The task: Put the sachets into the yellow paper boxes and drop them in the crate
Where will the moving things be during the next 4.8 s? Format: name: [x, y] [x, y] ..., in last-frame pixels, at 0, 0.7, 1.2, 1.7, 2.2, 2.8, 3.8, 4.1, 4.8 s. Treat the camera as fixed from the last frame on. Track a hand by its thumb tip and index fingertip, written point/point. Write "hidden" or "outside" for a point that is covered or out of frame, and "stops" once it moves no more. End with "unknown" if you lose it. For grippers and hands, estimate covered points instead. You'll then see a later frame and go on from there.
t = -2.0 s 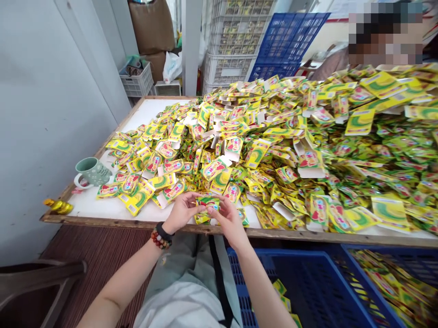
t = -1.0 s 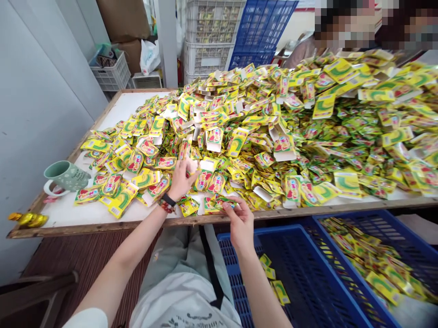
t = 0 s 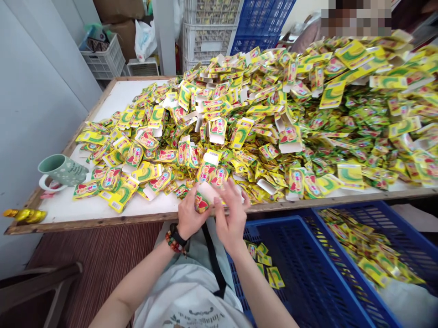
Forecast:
yellow paper box 1: [204, 198] [205, 201] [246, 232] hidden hidden hidden hidden hidden hidden
yellow paper box 2: [207, 169] [207, 169] [207, 169] [207, 169] [207, 169] [211, 165] [198, 198] [197, 199] [199, 203]
bunch of yellow-green sachets 2: hidden hidden hidden hidden [194, 188] [251, 186] [209, 186] [206, 187] [204, 191]
left hand: [209, 204]/[200, 186] [210, 207]/[203, 187] [191, 203]/[189, 196] [168, 184]/[169, 187] [195, 191]/[189, 185] [215, 173]/[209, 150] [205, 203]/[193, 187] [206, 204]/[193, 188] [207, 207]/[196, 190]
right hand: [213, 198]/[214, 182] [206, 195]/[201, 187] [239, 217]/[235, 207] [187, 187]/[180, 182] [198, 190]/[198, 182] [251, 183]/[250, 179] [206, 181]/[207, 180] [205, 182]/[202, 184] [207, 188]/[198, 189]

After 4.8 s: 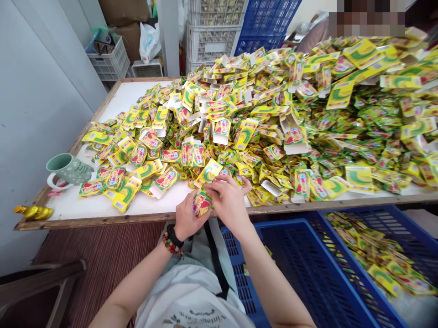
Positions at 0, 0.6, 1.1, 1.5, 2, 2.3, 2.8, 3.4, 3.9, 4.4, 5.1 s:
yellow paper box 2: [202, 203] [200, 205] [200, 209] [200, 209] [204, 208] [202, 208] [202, 208] [318, 258] hidden hidden hidden
yellow paper box 3: [208, 173] [208, 173] [208, 173] [208, 173] [208, 173] [208, 173] [208, 173] [208, 173] [220, 174] [211, 186] [206, 194]
bunch of yellow-green sachets 3: hidden hidden hidden hidden hidden hidden hidden hidden [246, 173] [241, 186] [239, 194]
left hand: [210, 208]/[199, 190] [209, 211]/[199, 192] [208, 216]/[197, 195] [208, 216]/[198, 193] [211, 214]/[202, 193] [211, 214]/[203, 191] [209, 213]/[205, 192] [205, 192]/[207, 191] [229, 165]/[230, 165] [211, 185]/[213, 171] [209, 207]/[194, 185]
right hand: [211, 189]/[201, 189] [210, 191]/[201, 188] [209, 201]/[200, 195] [211, 198]/[200, 190] [205, 200]/[208, 181] [201, 204]/[198, 194] [203, 207]/[198, 193] [259, 204]/[258, 194] [248, 172]/[246, 168] [237, 185]/[239, 177] [241, 189]/[244, 184]

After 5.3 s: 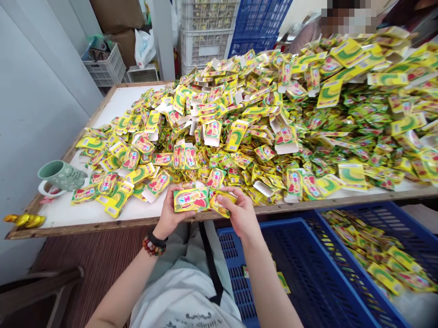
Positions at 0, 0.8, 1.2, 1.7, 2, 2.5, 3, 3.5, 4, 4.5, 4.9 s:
yellow paper box 3: [191, 200] [196, 209] [196, 210] [192, 206] [195, 211] [193, 211] [195, 209] [215, 222] hidden hidden hidden
bunch of yellow-green sachets 3: [221, 202] [208, 199] [202, 197] hidden hidden hidden hidden hidden hidden hidden hidden
bunch of yellow-green sachets 4: hidden hidden hidden hidden hidden hidden hidden hidden [184, 201] [225, 209] [235, 215]
left hand: [195, 211]/[182, 192] [203, 214]/[199, 198] [204, 212]/[197, 197] [200, 210]/[190, 192] [203, 217]/[192, 198] [197, 210]/[193, 196] [200, 213]/[192, 196] [198, 217]/[190, 195] [182, 204]/[179, 199] [207, 206]/[204, 192] [204, 202]/[213, 200]
right hand: [217, 196]/[221, 191] [206, 205]/[194, 183] [202, 203]/[201, 192] [199, 207]/[198, 184] [193, 210]/[191, 192] [192, 206]/[185, 194] [195, 201]/[190, 191] [215, 216]/[208, 207] [185, 188]/[182, 185] [219, 204]/[221, 201] [231, 209]/[233, 206]

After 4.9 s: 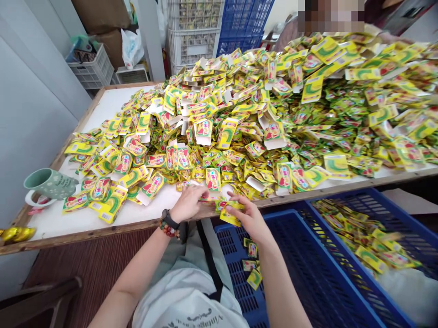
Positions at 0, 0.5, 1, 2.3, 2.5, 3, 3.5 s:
yellow paper box 4: [211, 196] [175, 187] [187, 203] [181, 205] [181, 205] [180, 204] [184, 208]
bunch of yellow-green sachets 4: [230, 211] [202, 214] [194, 193] [183, 194] [181, 194] hidden hidden
left hand: [199, 201]/[208, 198] [189, 191]/[178, 184] [189, 212]/[187, 191] [194, 208]/[180, 191] [194, 208]/[180, 191] [194, 211]/[177, 191] [196, 214]/[186, 194]
right hand: [225, 206]/[227, 204] [201, 209]/[200, 208] [197, 194]/[193, 191] [187, 193]/[184, 189] [185, 194]/[182, 191] [187, 200]/[183, 181] [183, 201]/[181, 191]

